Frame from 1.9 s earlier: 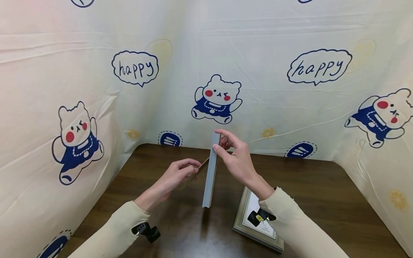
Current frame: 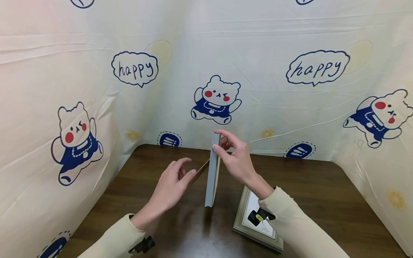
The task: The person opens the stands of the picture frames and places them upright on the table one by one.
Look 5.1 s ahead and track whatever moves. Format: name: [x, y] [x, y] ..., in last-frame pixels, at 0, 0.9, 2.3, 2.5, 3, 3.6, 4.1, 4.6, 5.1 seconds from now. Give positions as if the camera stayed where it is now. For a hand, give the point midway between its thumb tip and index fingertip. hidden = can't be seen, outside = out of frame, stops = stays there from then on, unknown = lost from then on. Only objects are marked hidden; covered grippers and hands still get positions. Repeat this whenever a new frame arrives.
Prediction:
left hand: [189, 167] [208, 190] [209, 184] [209, 185] [209, 184] [209, 183] [207, 182] [206, 181] [204, 181]

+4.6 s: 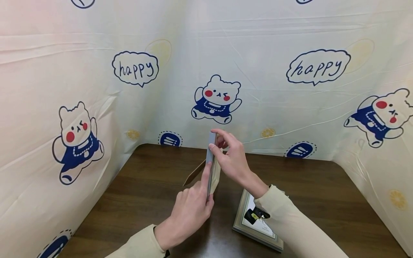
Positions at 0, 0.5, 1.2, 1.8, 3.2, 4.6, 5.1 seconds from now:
left hand: [206, 181] [204, 181] [201, 180] [197, 180] [193, 180] [189, 178] [187, 178]
right hand: [205, 138] [203, 138] [200, 139] [196, 140] [192, 143] stops

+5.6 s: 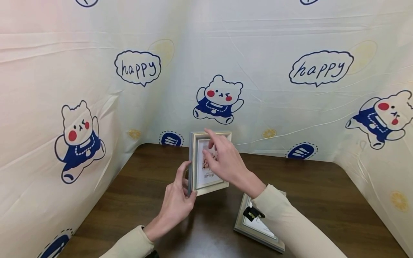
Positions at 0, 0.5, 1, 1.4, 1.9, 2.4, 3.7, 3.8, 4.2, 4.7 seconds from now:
picture frame with pink flower photo: [210, 163] [209, 163] [207, 161] [206, 161] [207, 163] [207, 164] [203, 163] [203, 163] stops
left hand: [188, 177] [186, 178] [183, 177] [183, 176] [183, 178] [181, 179] [176, 176] stops
right hand: [197, 140] [208, 141] [215, 141] [218, 141] [221, 140] [220, 140] [217, 143] [216, 143] [216, 144] [216, 147]

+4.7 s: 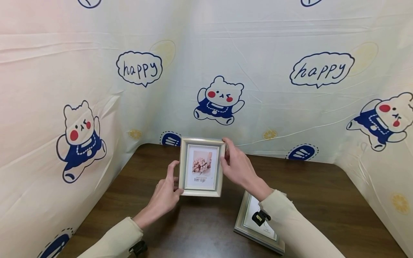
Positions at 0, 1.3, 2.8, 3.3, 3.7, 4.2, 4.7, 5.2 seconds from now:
picture frame with pink flower photo: [201, 166] [196, 170] stops
left hand: [175, 176] [170, 176] [168, 178] [168, 181] [167, 183] [167, 182] [164, 182] [161, 184]
right hand: [216, 148] [210, 153] [206, 155] [205, 156] [205, 156] [207, 156] [211, 157] [213, 163]

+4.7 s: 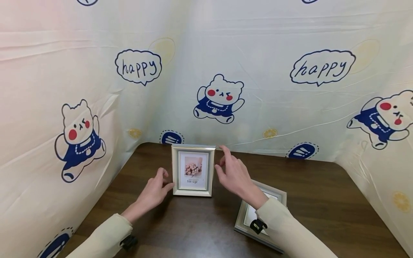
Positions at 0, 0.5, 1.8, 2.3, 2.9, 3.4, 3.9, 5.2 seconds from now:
left hand: [164, 181] [160, 183] [190, 194] [199, 193] [208, 195] [214, 197] [217, 197] [228, 202]
right hand: [211, 156] [213, 162] [237, 173] [241, 178] [245, 182] [252, 185] [254, 188] [268, 199]

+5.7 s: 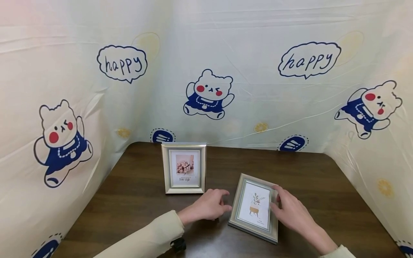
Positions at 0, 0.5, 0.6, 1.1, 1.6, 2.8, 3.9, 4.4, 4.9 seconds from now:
left hand: [224, 202] [228, 203] [228, 204] [229, 206] [230, 207] [231, 208] [230, 207] [230, 206] [231, 204]

